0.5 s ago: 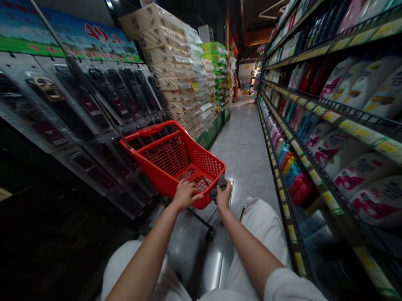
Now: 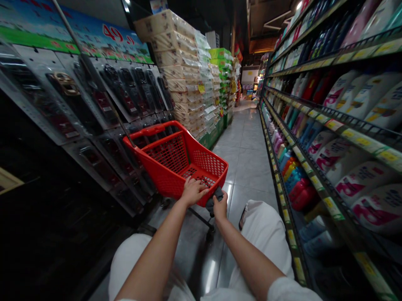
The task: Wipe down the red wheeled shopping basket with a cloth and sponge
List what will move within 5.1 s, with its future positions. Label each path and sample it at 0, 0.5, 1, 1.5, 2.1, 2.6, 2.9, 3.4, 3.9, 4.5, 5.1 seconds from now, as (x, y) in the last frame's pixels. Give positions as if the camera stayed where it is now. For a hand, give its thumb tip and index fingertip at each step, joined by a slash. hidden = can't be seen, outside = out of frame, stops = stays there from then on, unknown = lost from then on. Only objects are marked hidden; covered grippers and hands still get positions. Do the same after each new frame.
dark grey cloth: (215, 199) (212, 199) (216, 195) (230, 177) (228, 177) (230, 174) (230, 176) (228, 182) (228, 185) (233, 177) (228, 181)
left hand: (209, 190)/(207, 192) (208, 189)/(206, 192) (210, 190)/(207, 192) (211, 190)/(208, 193) (213, 187)/(212, 193) (215, 191)/(213, 196) (219, 188)/(218, 195) (206, 184)/(206, 182) (209, 182)/(208, 182) (214, 178)/(208, 186) (220, 186)/(210, 194)
right hand: (216, 194)/(222, 189) (213, 199)/(219, 192) (216, 195)/(222, 189) (229, 178)/(233, 172) (230, 183)/(228, 171) (235, 178)/(228, 170) (236, 180)/(229, 171) (233, 189)/(226, 177) (233, 191)/(228, 177) (232, 183)/(238, 173) (227, 188)/(232, 177)

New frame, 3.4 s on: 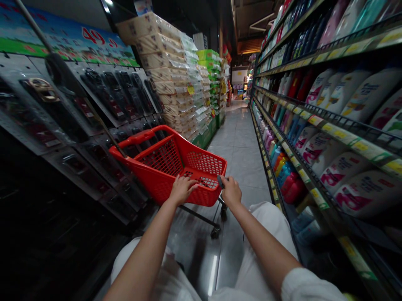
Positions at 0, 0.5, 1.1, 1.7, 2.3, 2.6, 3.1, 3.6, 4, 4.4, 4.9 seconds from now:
red wheeled shopping basket: (171, 167) (171, 168) (172, 165) (173, 164) (172, 166) (172, 166) (172, 166) (171, 167) (171, 167) (168, 170) (165, 174)
dark grey cloth: (220, 181) (220, 185) (225, 177) (221, 181) (221, 189) (220, 189) (212, 204) (215, 201) (220, 195) (226, 179) (227, 177)
left hand: (198, 185)/(198, 184) (201, 183)/(201, 183) (206, 179)/(200, 187) (212, 186)/(203, 195) (212, 188)/(204, 197) (213, 187)/(206, 195) (217, 182)/(208, 190) (221, 180)/(213, 188) (197, 176)/(194, 178) (195, 177)/(193, 180) (200, 178)/(198, 181)
right hand: (226, 188)/(218, 178) (226, 190)/(220, 177) (224, 183)/(230, 173) (220, 188)/(224, 177) (220, 191)/(222, 182) (218, 192)/(222, 184) (213, 202)/(217, 195) (214, 198)/(219, 194) (219, 191)/(221, 190) (228, 183)/(228, 172) (230, 183)/(224, 171)

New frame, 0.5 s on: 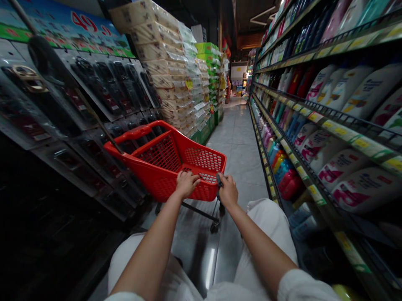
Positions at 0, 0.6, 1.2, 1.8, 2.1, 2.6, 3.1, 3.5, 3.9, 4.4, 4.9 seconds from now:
red wheeled shopping basket: (168, 164) (169, 161) (171, 161) (170, 162) (169, 162) (170, 162) (169, 163) (169, 163) (165, 166) (162, 170) (160, 175)
dark grey cloth: (219, 181) (224, 174) (219, 177) (220, 185) (219, 186) (211, 201) (213, 197) (218, 191) (225, 176) (225, 174) (228, 172)
left hand: (200, 180)/(199, 180) (205, 176)/(199, 184) (211, 182)/(202, 191) (211, 185)/(203, 193) (212, 183)/(204, 191) (215, 179)/(207, 187) (220, 177)/(211, 184) (195, 172)/(193, 174) (194, 173)/(192, 176) (199, 175)/(196, 178) (175, 176)/(170, 181)
right hand: (224, 187)/(219, 174) (223, 179)/(229, 169) (218, 184)/(223, 173) (218, 187)/(221, 179) (216, 188)/(220, 180) (211, 198)/(216, 191) (212, 194)/(218, 190) (218, 188)/(219, 186) (227, 180)/(227, 168) (229, 180)/(223, 168) (232, 178)/(225, 168)

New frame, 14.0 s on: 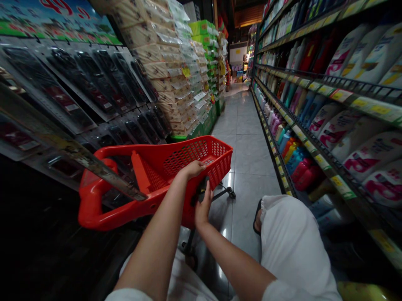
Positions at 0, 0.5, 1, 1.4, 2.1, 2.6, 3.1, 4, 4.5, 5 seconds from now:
red wheeled shopping basket: (161, 181) (163, 181) (166, 176) (166, 178) (153, 189) (156, 188) (157, 186) (153, 185) (157, 183) (157, 185)
dark grey cloth: (202, 189) (194, 199) (197, 177) (210, 176) (193, 175) (196, 175) (211, 170) (213, 175) (189, 192) (197, 203)
left hand: (208, 169)/(204, 174) (185, 183)/(187, 186) (193, 176)/(194, 177) (194, 178)/(200, 176) (90, 140)/(129, 168) (91, 139)/(126, 170) (92, 140)/(125, 168) (94, 137)/(123, 166) stops
right hand: (198, 198)/(207, 183) (194, 207)/(203, 191) (197, 187)/(203, 168) (213, 184)/(214, 165) (202, 182)/(185, 169) (205, 183)/(191, 170) (210, 171)/(208, 162) (214, 178)/(214, 166) (189, 194)/(190, 183) (205, 207)/(188, 201)

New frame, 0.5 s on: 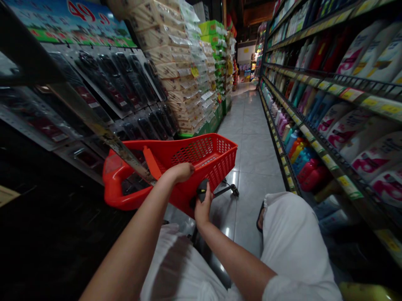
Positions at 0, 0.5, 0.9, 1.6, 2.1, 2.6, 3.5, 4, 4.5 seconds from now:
dark grey cloth: (200, 191) (203, 171) (216, 171) (200, 168) (203, 168) (217, 165) (219, 170) (195, 183) (202, 195)
left hand: (193, 175)/(194, 178) (200, 169)/(201, 170) (202, 169)/(207, 168) (120, 128)/(149, 154) (120, 128)/(146, 156) (120, 129)/(145, 154) stops
right hand: (200, 199)/(209, 184) (203, 180)/(209, 163) (218, 178)/(220, 161) (208, 175)/(193, 162) (211, 177)/(198, 163) (216, 166)/(214, 158) (219, 172)/(220, 161) (196, 185)/(197, 176) (210, 199)/(195, 193)

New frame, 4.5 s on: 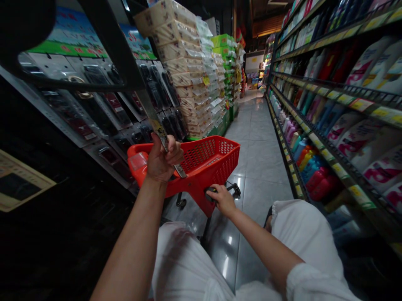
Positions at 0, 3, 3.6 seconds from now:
red wheeled shopping basket: (188, 168) (201, 158) (198, 158)
dark grey cloth: (211, 195) (213, 188) (203, 171)
left hand: (151, 127)/(167, 150) (176, 120)/(191, 139) (181, 118)/(195, 138)
right hand: (218, 200)/(204, 193) (212, 187)/(220, 176) (206, 181)/(209, 162)

